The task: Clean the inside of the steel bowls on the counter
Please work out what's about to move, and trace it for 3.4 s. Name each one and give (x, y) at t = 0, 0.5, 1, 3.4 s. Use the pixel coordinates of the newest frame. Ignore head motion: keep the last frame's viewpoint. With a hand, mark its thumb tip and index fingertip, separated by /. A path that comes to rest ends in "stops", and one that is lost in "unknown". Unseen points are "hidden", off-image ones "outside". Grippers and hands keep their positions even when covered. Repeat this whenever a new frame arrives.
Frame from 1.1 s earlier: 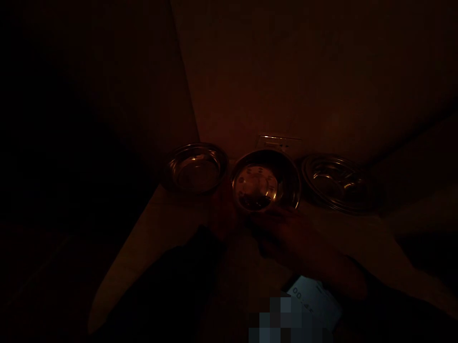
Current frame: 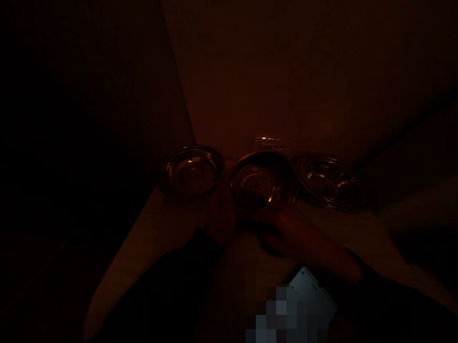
right hand: (263, 230)/(248, 223) (258, 237)/(244, 224) (251, 233)/(239, 217) (257, 235)/(243, 219)

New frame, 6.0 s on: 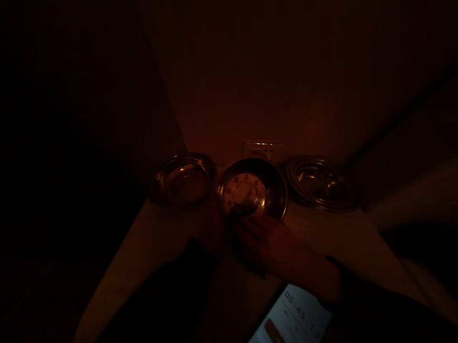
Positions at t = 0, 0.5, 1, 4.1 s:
deep steel bowl: hidden (249, 196) hidden (259, 202)
dark cleaning cloth: (240, 226) (243, 224) (245, 222) (257, 227)
right hand: (244, 241)/(232, 225) (246, 242)/(236, 231) (247, 240)/(236, 232) (260, 242)/(257, 239)

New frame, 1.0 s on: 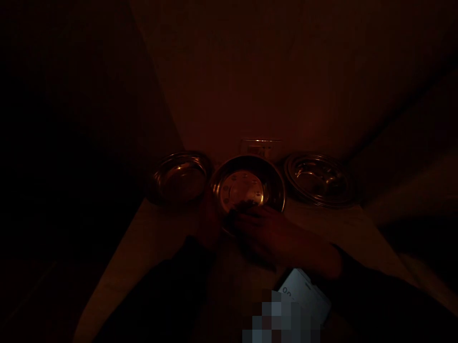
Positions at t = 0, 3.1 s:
dark cleaning cloth: (242, 219) (255, 223)
right hand: (245, 236)/(233, 229) (257, 239)/(255, 235)

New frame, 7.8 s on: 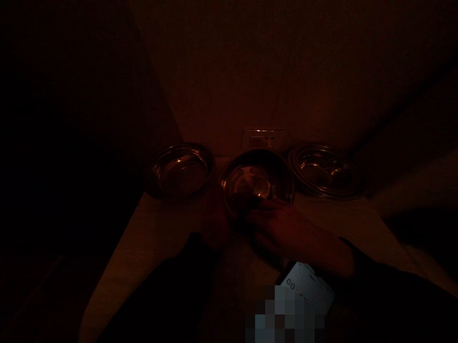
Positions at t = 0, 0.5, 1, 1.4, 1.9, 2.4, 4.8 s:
dark cleaning cloth: (251, 216) (261, 216) (270, 209) (256, 219) (258, 219) (261, 217) (260, 224)
left hand: (227, 187)/(227, 183) (216, 183)/(229, 182) stops
right hand: (254, 231)/(249, 227) (262, 228)/(259, 226) (270, 218)/(267, 216) (260, 231)/(253, 227) (259, 233)/(255, 229) (263, 230)/(259, 226) (264, 237)/(250, 232)

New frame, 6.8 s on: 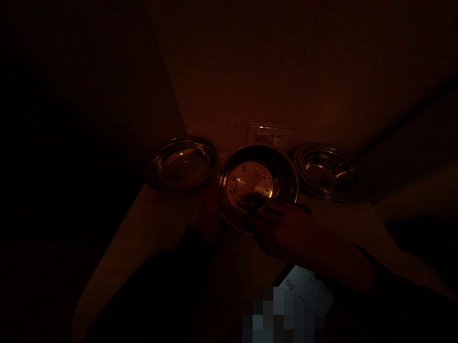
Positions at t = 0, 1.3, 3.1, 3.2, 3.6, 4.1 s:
dark cleaning cloth: (260, 216) (254, 219) (242, 219) (243, 218) (259, 217) (257, 218)
right hand: (258, 232)/(251, 226) (259, 236)/(243, 223) (247, 236)/(231, 216) (243, 236)/(228, 214) (260, 235)/(245, 221) (256, 232)/(244, 221)

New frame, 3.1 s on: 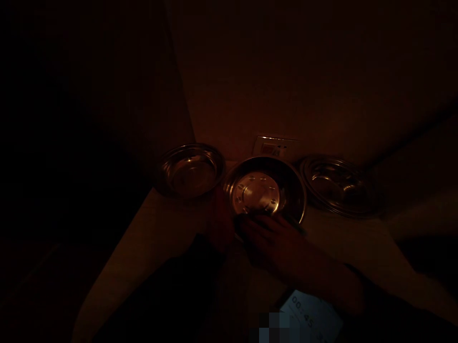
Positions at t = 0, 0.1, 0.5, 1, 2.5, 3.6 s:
deep steel bowl: (265, 196) (264, 197) (268, 198) (269, 201) (272, 204) (273, 199)
dark cleaning cloth: (248, 229) (249, 228) (265, 227) (263, 229) (271, 231) (255, 226)
left hand: (229, 197)/(226, 186) (225, 195)/(225, 186) (228, 187)/(235, 185) (228, 182)/(235, 192) (230, 190)/(232, 174) (231, 192)/(230, 174)
right hand: (253, 247)/(237, 226) (249, 247)/(234, 223) (266, 247)/(251, 231) (262, 243)/(250, 232) (268, 251)/(255, 238) (256, 244)/(240, 223)

